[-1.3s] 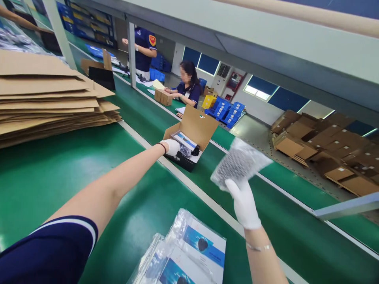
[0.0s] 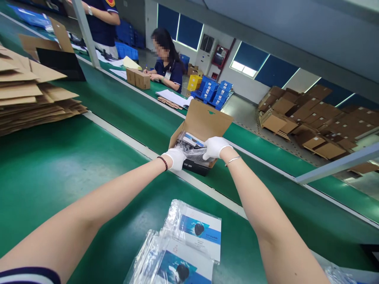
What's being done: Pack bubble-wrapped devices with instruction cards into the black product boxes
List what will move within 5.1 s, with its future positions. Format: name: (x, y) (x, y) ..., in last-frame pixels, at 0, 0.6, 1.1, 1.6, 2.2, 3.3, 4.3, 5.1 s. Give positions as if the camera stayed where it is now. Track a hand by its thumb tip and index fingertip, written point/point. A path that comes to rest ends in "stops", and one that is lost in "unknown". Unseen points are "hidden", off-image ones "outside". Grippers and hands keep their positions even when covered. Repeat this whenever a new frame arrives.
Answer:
bubble-wrapped device with cables: (194, 153) (205, 162) hidden hidden hidden hidden hidden hidden
bubble-wrapped device with cables: hidden hidden hidden outside (283, 250) (221, 191) (192, 236) (239, 208)
bagged blue and white instruction card: (198, 229) (198, 229) (198, 227) (230, 223) (231, 227) hidden (221, 196) (205, 186)
black product box with open lid: (197, 148) (209, 152) (222, 154) stops
left hand: (177, 168)/(180, 164) (192, 169)/(198, 166) (203, 177)/(214, 171) (224, 231)/(222, 219) (234, 239)/(228, 221) (222, 208)/(214, 205) (208, 205)/(209, 205) (195, 195)/(207, 190)
right hand: (206, 158)/(206, 152) (207, 165)/(209, 159) (209, 232)/(222, 216) (257, 249)/(252, 248) (310, 272)/(308, 277) (224, 201)/(230, 213) (243, 199)/(238, 195) (215, 211)/(220, 195)

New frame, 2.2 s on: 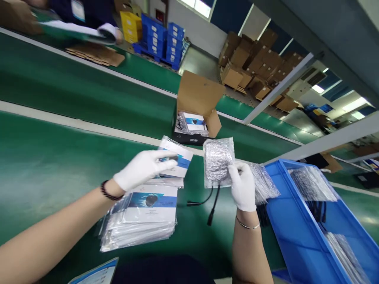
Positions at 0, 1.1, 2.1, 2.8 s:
bubble-wrapped device with cables: (219, 162) (168, 137) (143, 174) (183, 144)
bagged blue and white instruction card: (176, 158) hidden (166, 139) (150, 137)
left hand: (178, 164)/(179, 158) (169, 149)/(167, 152) (156, 150)/(159, 151) (143, 147)/(154, 140)
right hand: (231, 165)/(232, 169) (172, 145)/(181, 153) (184, 137)/(183, 136) (165, 153)/(170, 142)

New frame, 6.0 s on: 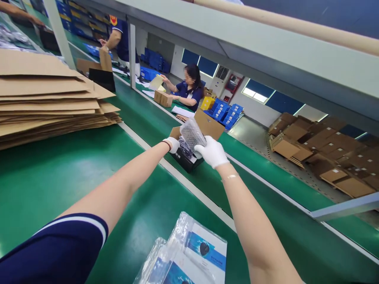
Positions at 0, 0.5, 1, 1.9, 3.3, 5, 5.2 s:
bubble-wrapped device with cables: (192, 136) (191, 153) (211, 169) (305, 243) stops
bubble-wrapped device with cables: hidden hidden hidden outside (232, 207) (208, 226) (214, 229)
bagged blue and white instruction card: (204, 248) (204, 248) (204, 248) (234, 243) hidden (217, 198) (219, 198)
black product box with open lid: hidden (199, 153) (207, 158) (309, 237) stops
right hand: (198, 148)/(200, 144) (192, 164)/(195, 155) unknown

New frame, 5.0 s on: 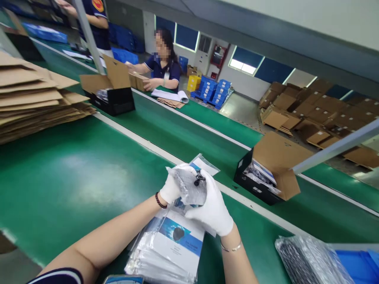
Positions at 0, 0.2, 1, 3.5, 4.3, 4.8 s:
bubble-wrapped device with cables: (188, 185) (196, 188) (244, 170) (173, 110) (174, 133) (180, 141)
bagged blue and white instruction card: (201, 167) (204, 167) (216, 165) (166, 124) (191, 133) (191, 133)
black product box with open lid: (110, 91) (110, 91) (110, 91) (159, 124) (171, 127) (179, 130)
right hand: (188, 201)/(200, 171) (194, 190)/(200, 174) (221, 180)/(220, 179) (167, 121)/(173, 120) (176, 134)/(178, 129) (178, 146)/(181, 143)

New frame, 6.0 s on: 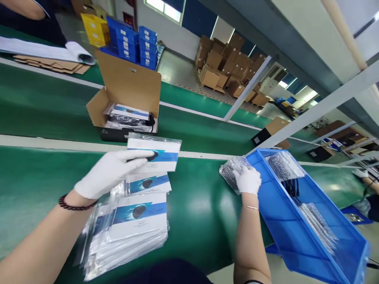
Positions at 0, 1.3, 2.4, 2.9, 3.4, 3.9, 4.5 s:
bubble-wrapped device with cables: (236, 172) (134, 146) (116, 178) (117, 168) (161, 142) (174, 133) (172, 134)
bagged blue and white instruction card: (154, 155) hidden (135, 138) (137, 144) (130, 147) (143, 137) (143, 138)
left hand: (149, 159)/(153, 156) (144, 152)/(134, 164) (133, 157)/(133, 155) (130, 156)/(135, 158) (110, 159)/(123, 141) (126, 145)/(127, 148) (123, 145)/(125, 146)
right hand: (231, 170)/(235, 170) (147, 155)/(158, 157) (158, 141)/(154, 142) (131, 183)/(136, 148) (155, 149)/(157, 140) (162, 145)/(167, 140) (160, 144)/(167, 142)

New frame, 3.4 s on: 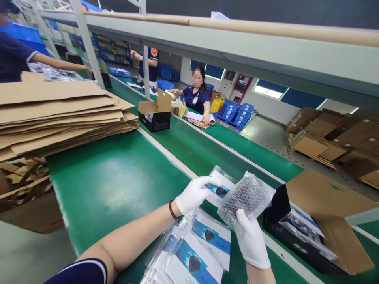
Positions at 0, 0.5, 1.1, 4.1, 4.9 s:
bubble-wrapped device with cables: (247, 200) (262, 198) (259, 198) (189, 146) (204, 153)
bagged blue and white instruction card: (220, 189) (232, 186) (231, 186) (192, 139) (192, 139)
black product box with open lid: (155, 113) (155, 113) (155, 113) (194, 142) (207, 149)
left hand: (203, 190)/(217, 181) (217, 186)/(215, 187) (216, 185)/(214, 185) (182, 155)/(184, 154) (198, 166)/(202, 160)
right hand: (238, 204)/(237, 193) (244, 204)/(246, 198) (244, 202)/(245, 199) (191, 151)/(195, 148) (213, 198)/(224, 197)

